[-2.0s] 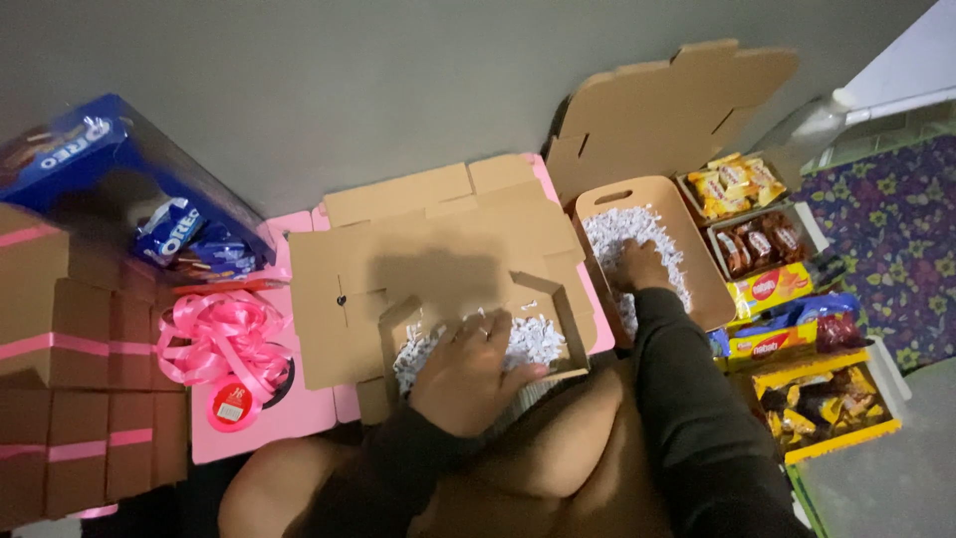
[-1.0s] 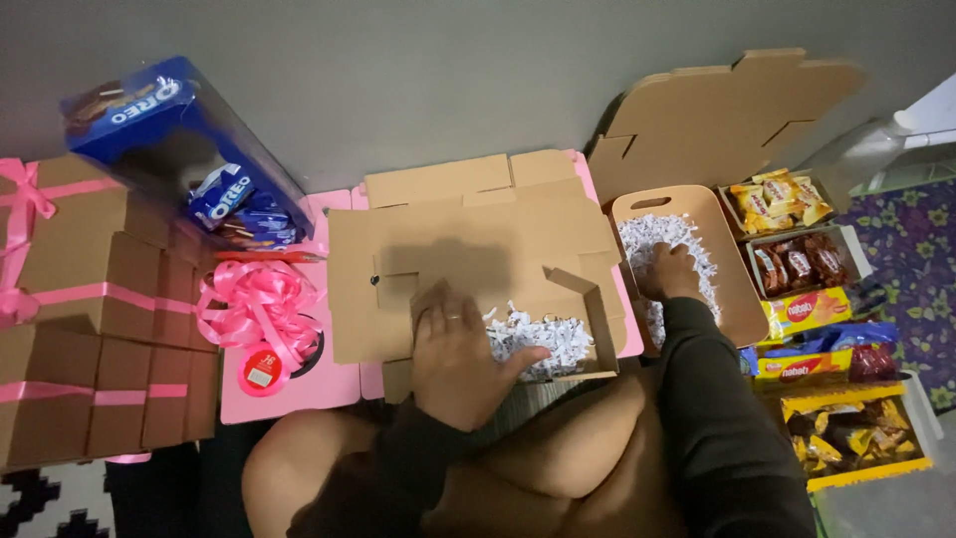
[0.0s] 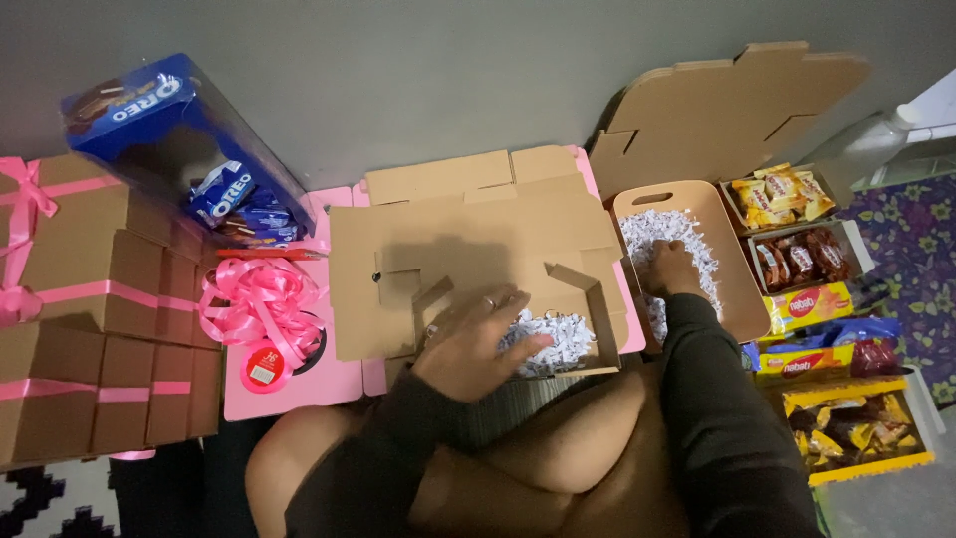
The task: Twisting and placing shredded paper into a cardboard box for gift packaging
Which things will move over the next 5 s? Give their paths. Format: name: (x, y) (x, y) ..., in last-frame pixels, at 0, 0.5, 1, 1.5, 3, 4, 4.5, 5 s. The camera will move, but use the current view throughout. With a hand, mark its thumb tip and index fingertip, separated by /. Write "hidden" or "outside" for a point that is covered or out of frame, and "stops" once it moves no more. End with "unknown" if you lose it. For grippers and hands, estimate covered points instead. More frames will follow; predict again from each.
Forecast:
handful of white shredded paper: hidden hidden hidden hidden hidden hidden (562, 286) (536, 309)
left hand: (552, 337)/(526, 297) (540, 332)/(532, 307) (582, 373)/(560, 336) (552, 348)/(560, 322) (551, 374)/(551, 324) (542, 347)/(537, 311) (545, 315)/(546, 290) (530, 301)/(532, 297)
right hand: (642, 273)/(654, 250) (639, 261)/(661, 234) (662, 273)/(660, 254) (660, 274)/(663, 266) (667, 254)/(664, 248) (723, 228)/(717, 247) (575, 229)/(556, 296) (544, 256)/(530, 325)

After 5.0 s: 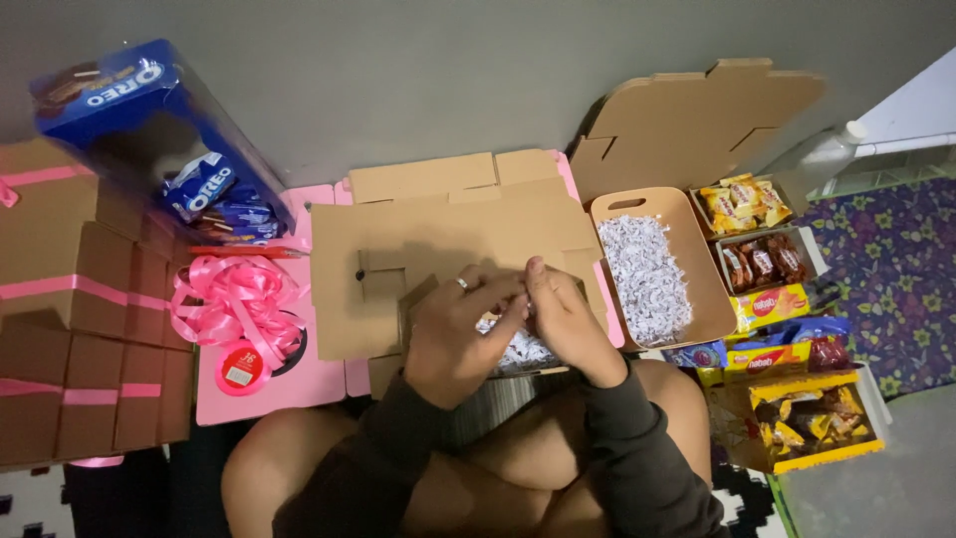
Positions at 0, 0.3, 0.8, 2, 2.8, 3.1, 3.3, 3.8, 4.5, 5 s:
handful of white shredded paper: (529, 305) (523, 304) (511, 286) (526, 304) (534, 303) (540, 305) (534, 305) (540, 306) (521, 296) (534, 293)
left hand: (524, 296)/(526, 292) (514, 292)/(519, 291) (490, 282)/(494, 282) (530, 299)/(529, 301) (517, 305)/(516, 302) (532, 305)/(540, 299) (527, 303)/(528, 301) (542, 311)/(542, 306) (503, 290)/(505, 285) (511, 297)/(513, 283)
right hand: (536, 253)/(521, 321) (518, 262)/(524, 320) (518, 272)/(537, 315) (515, 266)/(523, 317) (532, 260)/(551, 320) (547, 260)/(542, 329) (533, 265)/(547, 328) (547, 259)/(540, 324) (531, 259)/(554, 310) (533, 253)/(531, 280)

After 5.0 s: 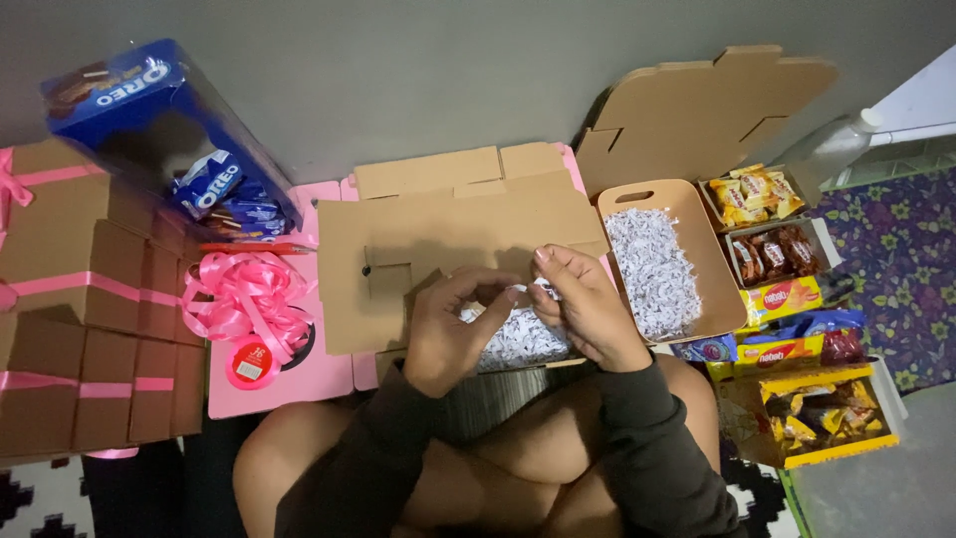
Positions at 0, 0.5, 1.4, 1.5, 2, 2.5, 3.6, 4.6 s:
handful of white shredded paper: (538, 287) (522, 279) (499, 287) (500, 287) (501, 286) (497, 281) (506, 287) (500, 282)
left hand: (515, 291)/(517, 277) (499, 278)/(501, 263) (484, 269)/(492, 285) (481, 269)/(491, 285) (493, 283)/(497, 270) (495, 280)/(495, 268) (503, 297)/(498, 266) (501, 278)/(495, 267)
right hand: (537, 248)/(535, 275) (535, 252)/(517, 264) (510, 285)/(503, 286) (507, 289)/(499, 289) (516, 290)/(507, 292) (508, 285)/(502, 282) (519, 293)/(513, 296) (504, 293)/(502, 282)

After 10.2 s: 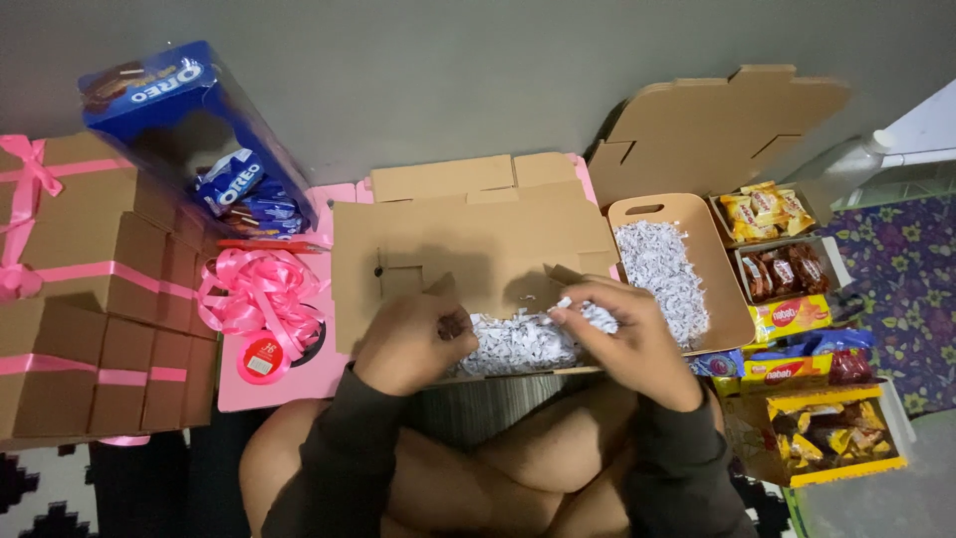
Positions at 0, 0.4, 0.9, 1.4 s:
handful of white shredded paper: (560, 305) (541, 299) (515, 322) hidden
left hand: (476, 329)/(466, 329) (529, 324)/(534, 322) (498, 322)/(496, 313) (526, 314)/(516, 334)
right hand: (553, 316)/(554, 316) (538, 305)/(538, 305) (525, 330)/(516, 336) (524, 313)/(515, 315)

